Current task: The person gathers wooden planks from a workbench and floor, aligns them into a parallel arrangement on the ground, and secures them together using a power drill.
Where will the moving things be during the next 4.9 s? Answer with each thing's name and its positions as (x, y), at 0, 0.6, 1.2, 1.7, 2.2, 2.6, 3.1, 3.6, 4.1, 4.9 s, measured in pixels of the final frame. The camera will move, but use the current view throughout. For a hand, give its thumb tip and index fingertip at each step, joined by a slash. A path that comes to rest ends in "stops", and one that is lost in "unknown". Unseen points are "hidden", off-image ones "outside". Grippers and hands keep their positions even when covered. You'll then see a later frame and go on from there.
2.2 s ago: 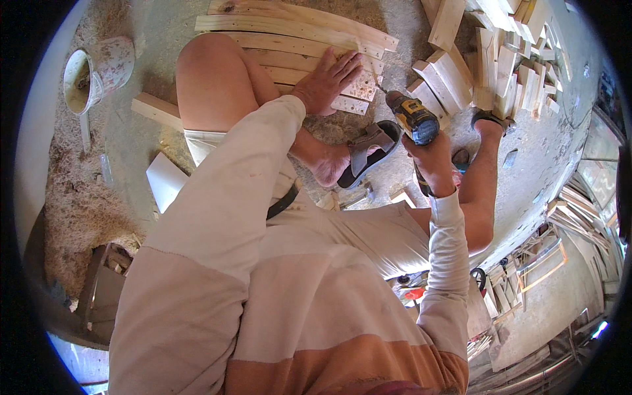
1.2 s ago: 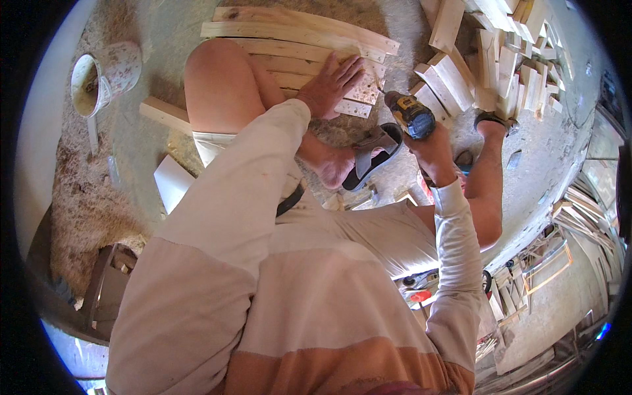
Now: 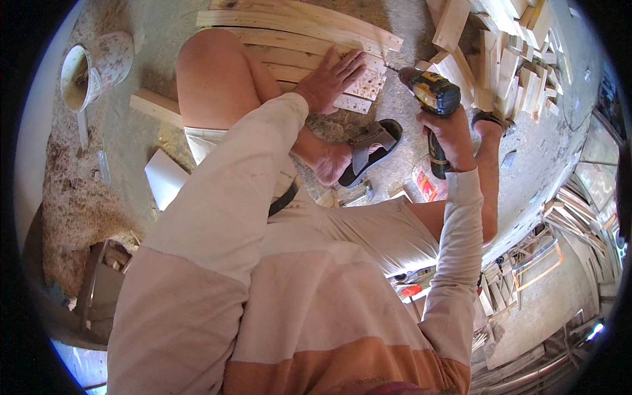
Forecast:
yellow and black cordless drill: (433, 93) (426, 89) (438, 96) (424, 92) (416, 86) (411, 85) (433, 90) (430, 82) (420, 83) (437, 82)
right hand: (419, 116)/(421, 107) (418, 113)/(421, 109) (425, 116)/(427, 109) (410, 114)/(414, 105) (413, 110)/(415, 101) (409, 107)/(414, 99) (418, 112)/(420, 108) (416, 106)/(418, 100) (413, 106)/(419, 101) (422, 104)/(425, 102)

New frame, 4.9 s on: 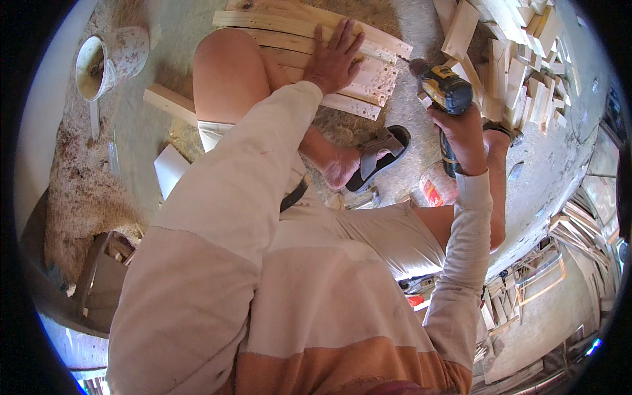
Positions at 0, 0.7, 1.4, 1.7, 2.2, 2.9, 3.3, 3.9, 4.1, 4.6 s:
yellow and black cordless drill: (445, 90) (429, 85) (419, 77) (413, 75) (435, 75) (449, 62) (444, 55) (440, 59) (441, 60) (453, 61)
right hand: (431, 111)/(433, 110) (416, 108)/(421, 104) (416, 100)/(422, 93) (412, 98)/(418, 93) (426, 101)/(430, 98) (437, 85)/(438, 72) (438, 79)/(436, 72) (432, 80)/(435, 76) (434, 85)/(436, 81) (441, 86)/(445, 75)

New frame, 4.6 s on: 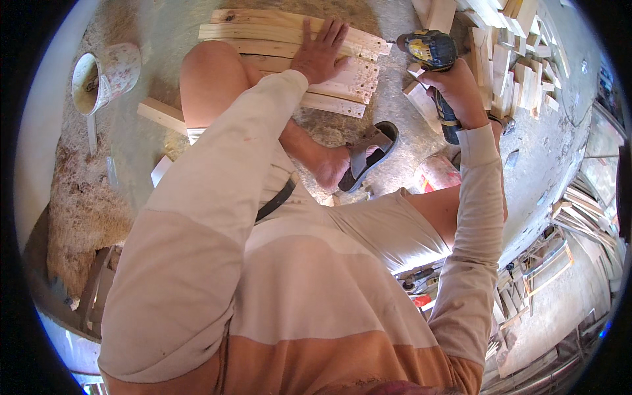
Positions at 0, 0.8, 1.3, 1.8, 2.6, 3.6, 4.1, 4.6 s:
yellow and black cordless drill: (431, 50) (429, 54) (425, 56) (420, 51) (432, 57) (287, 0) (277, 4) (275, 3)
left hand: (347, 57)/(344, 26) (347, 57)/(345, 27) (348, 58)/(346, 26) (339, 68)/(345, 25) (328, 45)/(322, 16) (324, 36)/(330, 20) (322, 37)/(329, 23) (324, 36)/(327, 26)
right hand: (421, 76)/(424, 65) (422, 80)/(422, 64) (418, 79)/(420, 63) (417, 76)/(422, 68) (423, 77)/(425, 65) (297, 20)/(303, 16) (287, 20)/(294, 7) (286, 20)/(295, 8)

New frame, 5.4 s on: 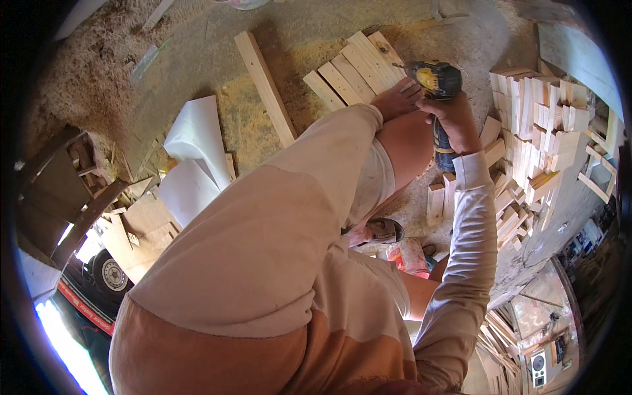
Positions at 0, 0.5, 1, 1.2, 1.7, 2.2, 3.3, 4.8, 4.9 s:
yellow and black cordless drill: (436, 81) (432, 86) (387, 93) (394, 90) (418, 73) (428, 81) (417, 84) (410, 96) (410, 94)
left hand: (408, 106)/(422, 99) (406, 105)/(422, 99) (411, 97)/(413, 85) (411, 97)/(412, 84) (408, 113)/(415, 107) (410, 106)/(424, 101) (410, 103)/(427, 97) (411, 108)/(424, 101) (410, 108)/(423, 101)
right hand: (421, 103)/(423, 97) (421, 106)/(424, 106) (401, 102)/(413, 85) (401, 101)/(416, 86) (417, 92)/(428, 90) (422, 101)/(430, 105) (413, 103)/(418, 99) (406, 118)/(410, 116) (405, 117)/(409, 116)

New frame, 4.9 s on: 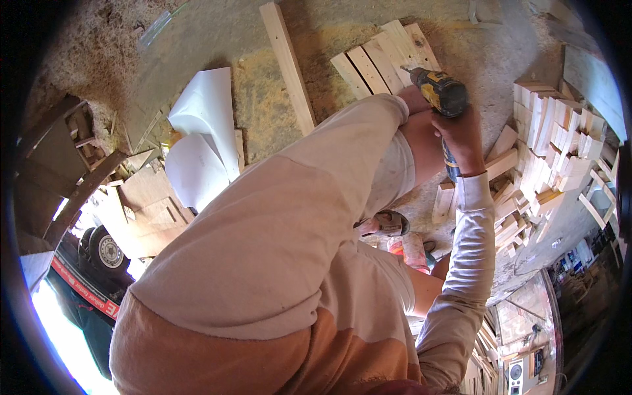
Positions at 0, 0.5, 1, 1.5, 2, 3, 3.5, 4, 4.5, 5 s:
yellow and black cordless drill: (441, 93) (432, 86) (428, 80) (425, 78) (433, 80) (419, 96) (412, 92) (419, 86) (430, 103) (407, 94)
left hand: (432, 104)/(446, 99) (430, 105)/(444, 97) (427, 108)/(440, 97) (395, 116)/(417, 106) (397, 109)/(424, 105) (409, 117)/(419, 113) (405, 118)/(414, 114) (402, 119)/(422, 111) (404, 118)/(422, 109) (400, 111)/(411, 105)
right hand: (433, 115)/(437, 114) (426, 105)/(435, 99) (419, 98)/(433, 96) (425, 99)/(431, 94) (422, 103)/(427, 99) (418, 119)/(428, 110) (413, 116)/(430, 109) (413, 111)/(424, 107) (417, 129)/(425, 125) (402, 121)/(417, 119)

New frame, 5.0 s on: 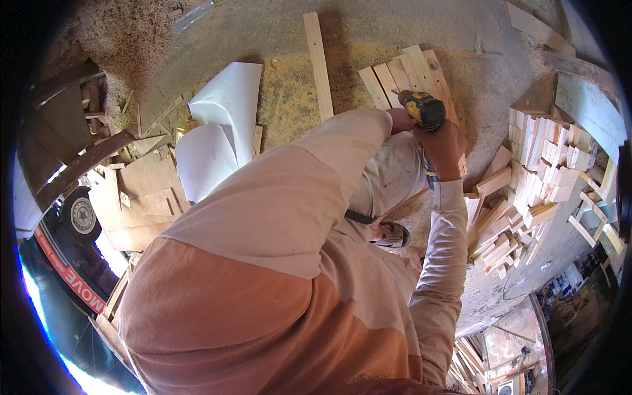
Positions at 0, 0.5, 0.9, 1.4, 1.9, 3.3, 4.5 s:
yellow and black cordless drill: (423, 110) (427, 106) (414, 101) (409, 108) (442, 116) (385, 121) (417, 89)
left hand: (410, 130)/(420, 125) (410, 135)/(417, 131) (411, 133)/(417, 128) (411, 132)/(419, 124) (417, 134)/(428, 123) (402, 142)/(427, 134) (414, 132)/(430, 122)
right hand: (417, 131)/(429, 132) (416, 127)/(426, 124) (413, 121)/(425, 114) (407, 122)/(416, 118) (425, 136)/(430, 129) (399, 140)/(402, 131) (419, 110)/(428, 110)

